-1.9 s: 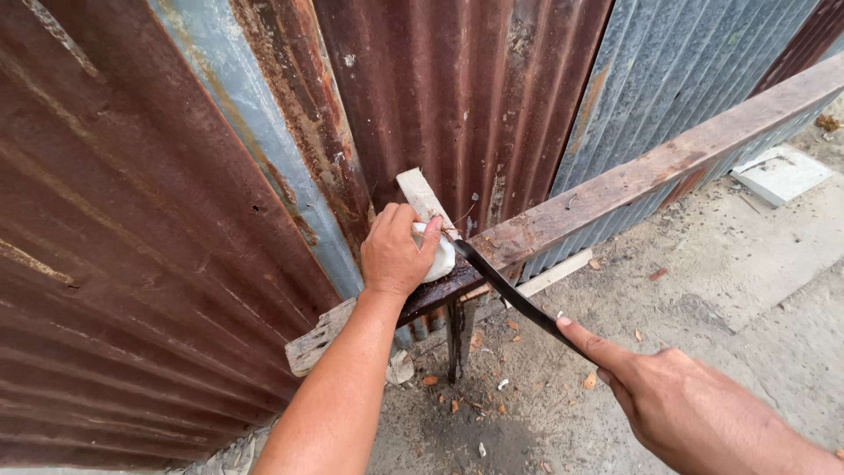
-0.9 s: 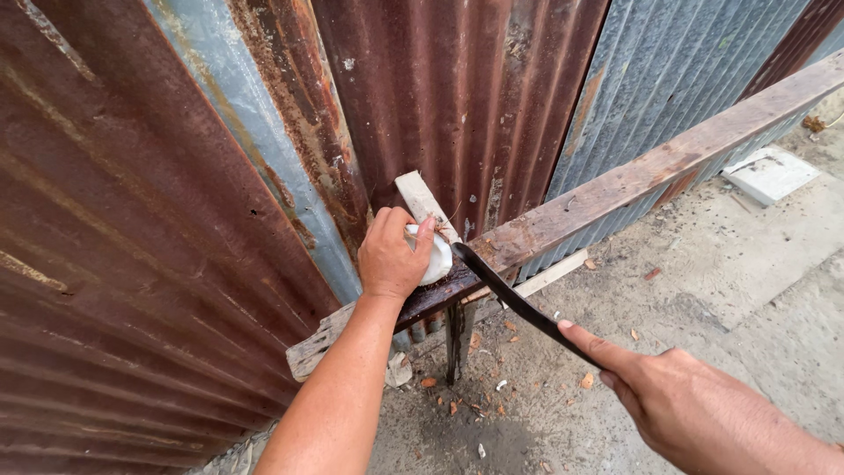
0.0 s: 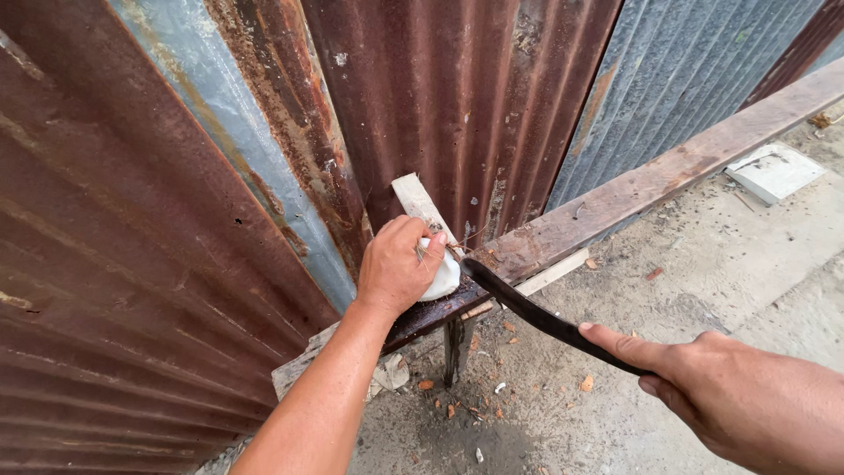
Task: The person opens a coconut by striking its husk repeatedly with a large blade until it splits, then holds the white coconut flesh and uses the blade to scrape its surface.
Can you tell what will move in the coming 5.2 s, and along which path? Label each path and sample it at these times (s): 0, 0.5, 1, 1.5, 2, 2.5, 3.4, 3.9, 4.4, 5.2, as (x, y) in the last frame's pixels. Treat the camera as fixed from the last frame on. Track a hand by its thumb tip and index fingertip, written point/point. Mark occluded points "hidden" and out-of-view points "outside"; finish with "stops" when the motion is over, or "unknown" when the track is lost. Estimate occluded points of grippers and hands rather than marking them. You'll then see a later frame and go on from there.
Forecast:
coconut half with white flesh: (438, 270) (437, 277) (439, 271) (413, 265) (410, 271) (396, 279) (416, 273) (435, 268) (445, 273) (449, 273)
dark machete with blue handle: (559, 330) (555, 345) (546, 340) (501, 311) (506, 324) (502, 335) (523, 353) (537, 352) (556, 343) (543, 359)
left hand: (443, 236)/(426, 243) (446, 244)/(430, 246) (437, 234)/(421, 243) (405, 227)/(387, 237) (392, 231)/(381, 246) (363, 244)/(370, 250) (382, 232)/(403, 240) (429, 222)/(424, 230) (451, 232)/(443, 236) (457, 236)/(448, 234)
right hand: (650, 378)/(597, 333) (631, 399)/(589, 342) (614, 399)/(573, 347) (595, 418)/(549, 339) (588, 418)/(547, 350) (582, 437)/(546, 364) (600, 468)/(570, 379) (610, 448)/(583, 373) (638, 417)/(582, 350) (613, 434)/(566, 363)

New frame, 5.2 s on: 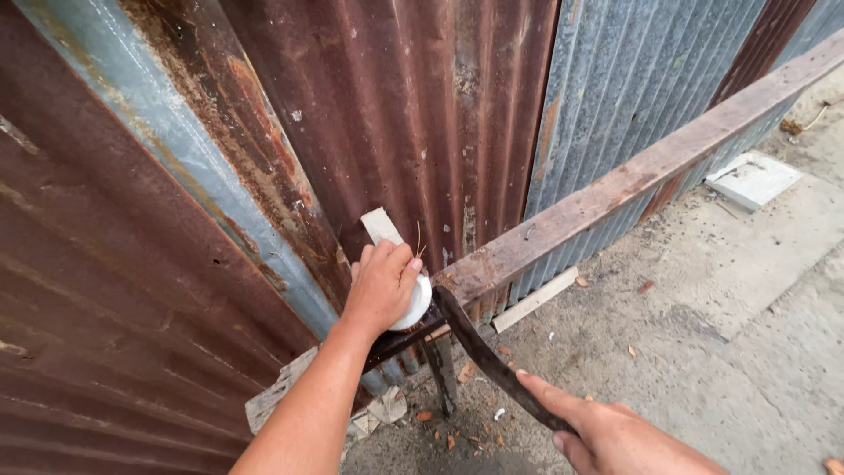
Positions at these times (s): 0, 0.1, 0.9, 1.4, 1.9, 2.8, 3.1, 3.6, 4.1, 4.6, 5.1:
coconut half with white flesh: (414, 298) (417, 298) (409, 286) (414, 286) (414, 287) (415, 287) (413, 288) (420, 288) (427, 298) stops
dark machete with blue handle: (501, 375) (502, 381) (519, 356) (503, 355) (508, 340) (494, 352) (490, 349) (507, 322) (457, 297) (457, 258) (461, 252)
left hand: (419, 264)/(413, 262) (419, 267)/(412, 262) (396, 267)/(379, 267) (402, 267)/(385, 267) (399, 267)/(389, 264) (396, 274)/(385, 271) (395, 278)/(381, 274) (402, 277)/(383, 274) (418, 290)/(390, 283) stops
right hand: (566, 442)/(523, 377) (556, 447)/(523, 383) (576, 430)/(542, 371) (551, 407)/(520, 353) (568, 375)/(537, 340) (539, 399)/(510, 337) (535, 400)/(511, 339) (527, 392)/(522, 339) (475, 342)/(481, 323) (477, 318)/(489, 320) (474, 316)/(483, 316)

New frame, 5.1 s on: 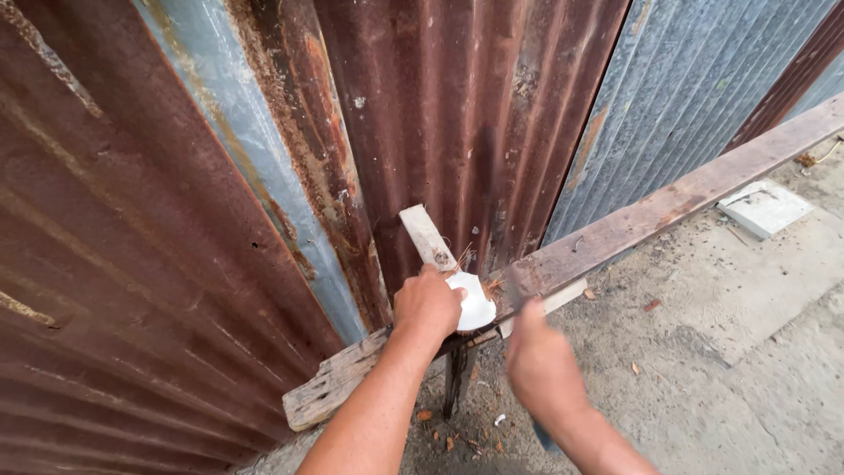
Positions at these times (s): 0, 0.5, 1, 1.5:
dark machete with blue handle: (508, 257) (492, 288) (498, 291) (492, 288)

